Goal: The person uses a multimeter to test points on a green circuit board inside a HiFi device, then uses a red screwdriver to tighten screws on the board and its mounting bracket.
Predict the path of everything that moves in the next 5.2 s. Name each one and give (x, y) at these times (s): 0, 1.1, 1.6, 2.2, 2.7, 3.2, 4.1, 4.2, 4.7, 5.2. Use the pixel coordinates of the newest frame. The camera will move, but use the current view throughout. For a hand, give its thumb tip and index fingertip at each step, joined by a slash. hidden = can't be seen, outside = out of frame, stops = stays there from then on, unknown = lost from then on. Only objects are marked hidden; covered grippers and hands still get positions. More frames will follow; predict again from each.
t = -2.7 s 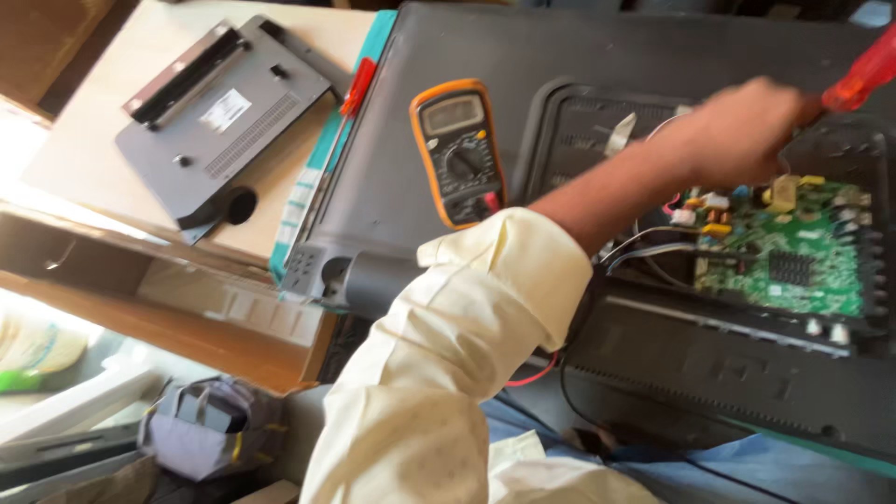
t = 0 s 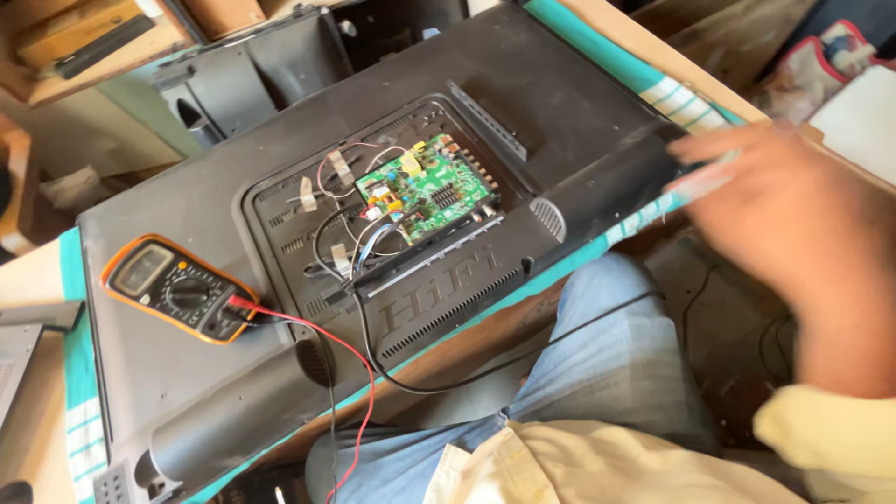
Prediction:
red-handled long screwdriver: (707, 176) (735, 221) (562, 44) (449, 62) (439, 82) (434, 82) (420, 82) (421, 80) (436, 62) (422, 48)
left hand: (144, 450)/(114, 440) (439, 124)/(440, 125) (436, 86)/(433, 78) (346, 96)/(347, 85) (346, 100)/(347, 92) (407, 163)/(405, 147) (427, 186)/(429, 173) (429, 189)/(428, 177) (434, 164)/(435, 158) (434, 169)/(432, 158)
right hand: (666, 199)/(673, 154) (784, 198)/(782, 181) (665, 39)/(649, 47) outside/(554, 13) outside/(543, 22) unknown

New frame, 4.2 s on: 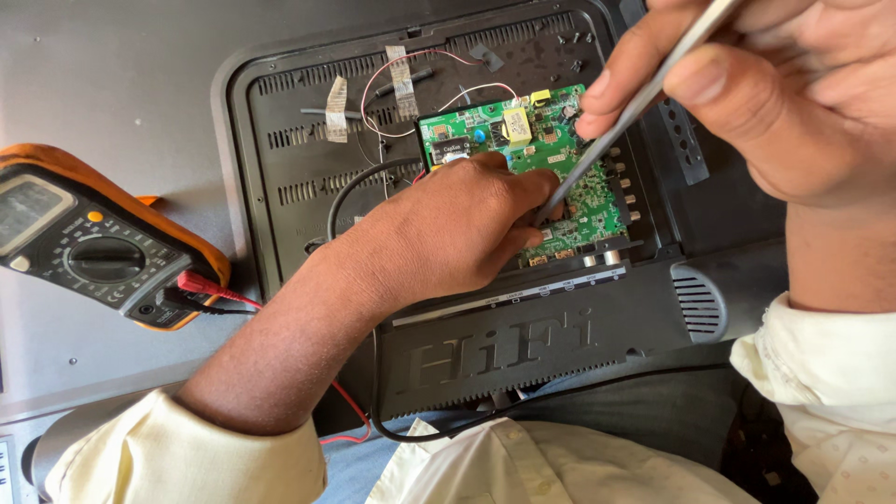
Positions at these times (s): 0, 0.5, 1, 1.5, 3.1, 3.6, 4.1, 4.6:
red-handled long screwdriver: (661, 77) (747, 63) (773, 45) (817, 51) hidden hidden hidden outside
left hand: (543, 244)/(543, 214) (580, 229)/(580, 206) (580, 244)/(577, 211) (551, 168)/(554, 137) outside outside (642, 239)/(647, 203) (632, 265)/(650, 234)
right hand: (697, 66)/(650, 74) (645, 138)/(690, 39) (631, 186)/(642, 119) outside unknown

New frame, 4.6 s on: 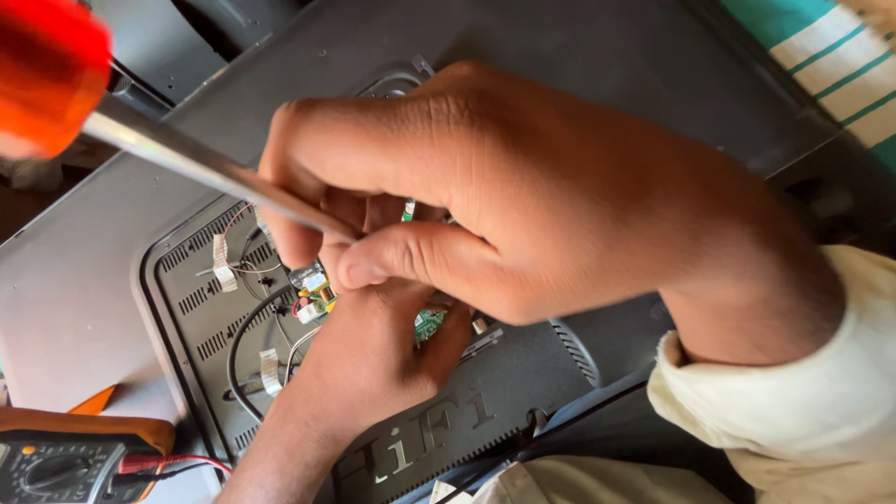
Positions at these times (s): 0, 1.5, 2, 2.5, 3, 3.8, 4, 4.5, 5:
red-handled long screwdriver: (168, 151) (241, 213) (284, 143) hidden hidden outside outside outside outside
left hand: (461, 321)/(471, 286) (428, 313)/(403, 260) (384, 273)/(387, 236) (379, 100)/(386, 90) (291, 133)/(288, 115) (295, 127)/(293, 117) (350, 143)/(337, 131) (410, 142)/(399, 124) (424, 143)/(403, 126)
right hand: (331, 268)/(317, 247) (346, 357)/(313, 288) (381, 258)/(362, 258) unknown

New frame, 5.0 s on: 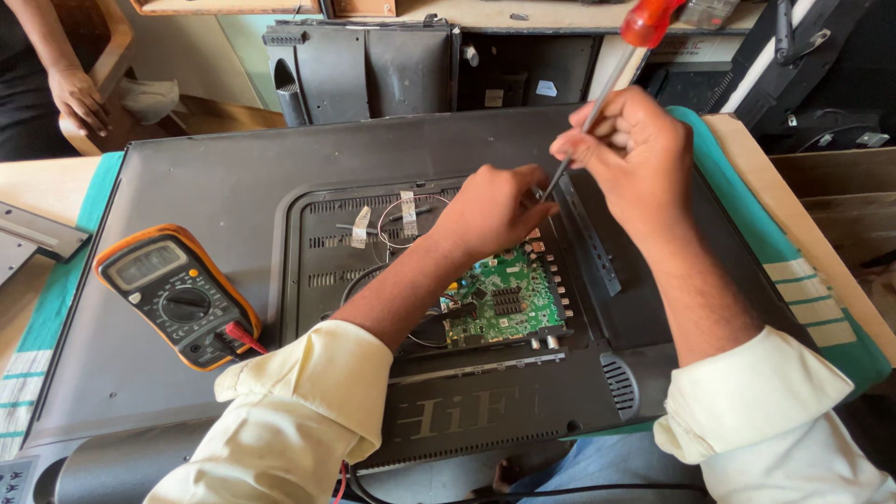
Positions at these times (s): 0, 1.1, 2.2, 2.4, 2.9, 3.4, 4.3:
red-handled long screwdriver: (609, 87) (571, 91) (496, 110) (495, 131) (495, 123) (468, 95) (475, 106)
black perforated bracket strip: (592, 235) (592, 235) (542, 246) (541, 246) (543, 251) (547, 249) (556, 257)
left hand: (552, 211)/(540, 195) (553, 184)/(542, 181) (512, 116)/(504, 128) (507, 114)/(506, 128) (512, 123)/(513, 132) (512, 131)/(515, 141) (513, 140)/(514, 154)
right hand: (561, 131)/(579, 114) (551, 146)/(566, 116) (539, 239)/(556, 221) (539, 234)/(553, 218) (561, 250)/(546, 223) (564, 270)/(551, 206) (541, 241)/(552, 218)

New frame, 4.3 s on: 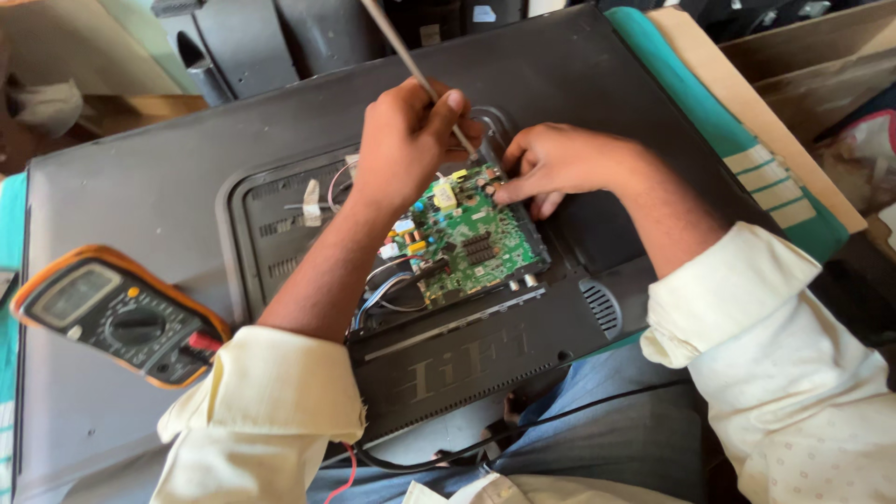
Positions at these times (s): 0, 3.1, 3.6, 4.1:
black perforated bracket strip: (521, 210) (627, 202) stops
left hand: (455, 94)/(460, 109) (538, 15)/(537, 7) (510, 114)/(512, 80) (503, 119)/(502, 95)

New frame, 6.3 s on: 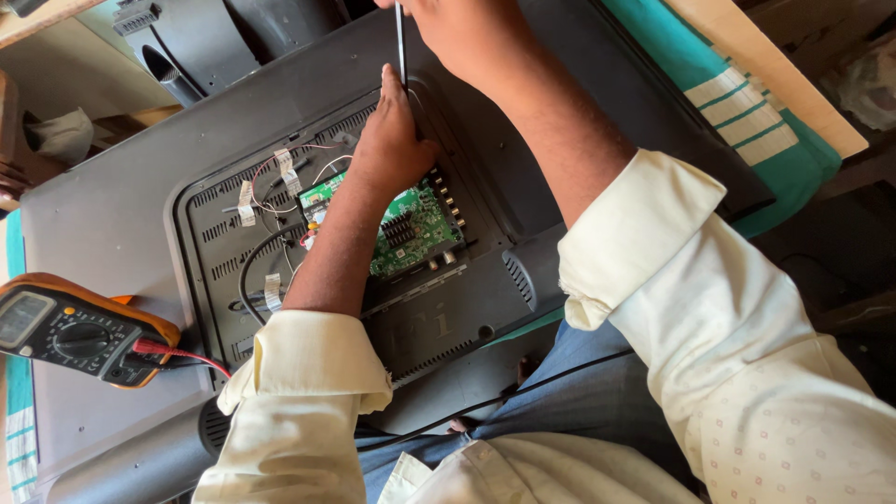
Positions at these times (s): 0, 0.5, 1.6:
red-handled long screwdriver: hidden (401, 44) (576, 115)
left hand: (426, 145)/(378, 67) (440, 147)/(359, 48) (425, 208)/(437, 180)

